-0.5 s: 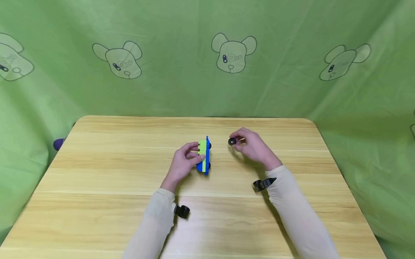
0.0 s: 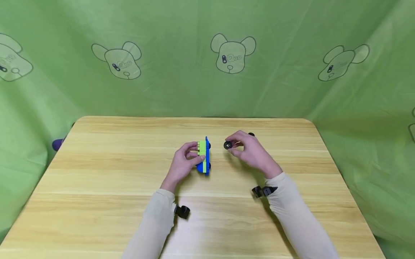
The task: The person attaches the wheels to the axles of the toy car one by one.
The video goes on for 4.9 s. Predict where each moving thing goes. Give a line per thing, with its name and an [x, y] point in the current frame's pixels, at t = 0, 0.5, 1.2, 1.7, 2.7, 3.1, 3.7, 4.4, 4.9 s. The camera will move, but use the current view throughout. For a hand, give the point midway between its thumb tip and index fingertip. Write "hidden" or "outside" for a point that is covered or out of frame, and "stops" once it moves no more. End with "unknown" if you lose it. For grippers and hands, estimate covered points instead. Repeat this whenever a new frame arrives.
black toy wheel: [228, 145] [221, 147] [213, 148] [211, 148] [209, 149] [207, 147] stops
right hand: [237, 145] [231, 148] [222, 148] [221, 148] [218, 149] stops

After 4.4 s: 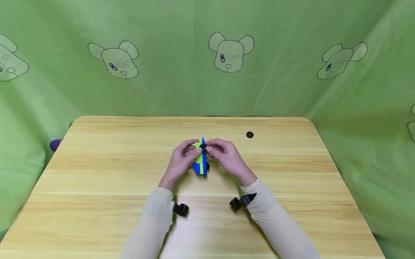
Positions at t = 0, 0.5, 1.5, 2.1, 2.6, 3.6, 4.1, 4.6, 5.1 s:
left hand: [210, 144] [211, 143] [211, 145] [210, 148] [211, 153] stops
right hand: [216, 146] [215, 147] [216, 147] [218, 145] [219, 141] [243, 139] [258, 135] stops

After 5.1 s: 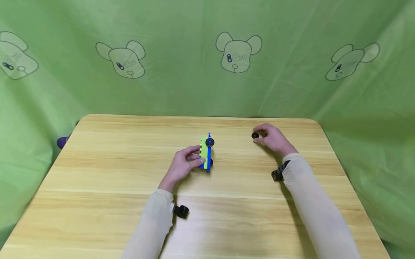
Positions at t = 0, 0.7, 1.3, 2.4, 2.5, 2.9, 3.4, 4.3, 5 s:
black toy wheel: [255, 135] [256, 136] [259, 137] [250, 145] [249, 145] [245, 150] [240, 153] [233, 159] [223, 161]
right hand: [263, 135] [264, 136] [268, 137] [258, 145] [257, 146] [252, 150] [248, 153] [241, 158] [231, 161]

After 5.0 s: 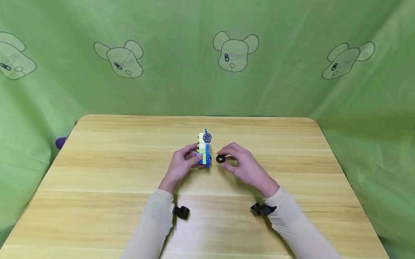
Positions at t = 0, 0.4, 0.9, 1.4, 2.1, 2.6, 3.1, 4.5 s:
black toy wheel: [220, 159] [215, 160] [211, 160] [211, 159] [210, 159] [207, 157] stops
right hand: [229, 159] [223, 161] [219, 161] [219, 160] [219, 160] [217, 156] stops

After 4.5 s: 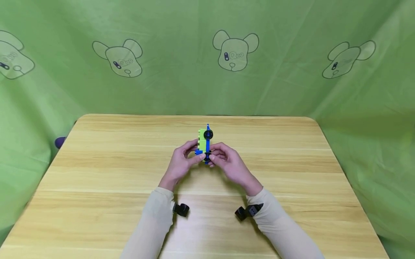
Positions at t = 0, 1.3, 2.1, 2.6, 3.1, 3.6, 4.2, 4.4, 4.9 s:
black toy wheel: [208, 135] [213, 140] [218, 157] [219, 154] [221, 153] [218, 151] [217, 147] stops
black toy wheel: [207, 156] [199, 157] [197, 164] [198, 155] [200, 153] [197, 151] [198, 147] stops
left hand: [213, 147] [209, 146] [211, 150] [207, 144] [205, 145] [204, 144] [205, 141] stops
right hand: [219, 153] [231, 145] [233, 146] [235, 146] [238, 144] [235, 143] [233, 140] stops

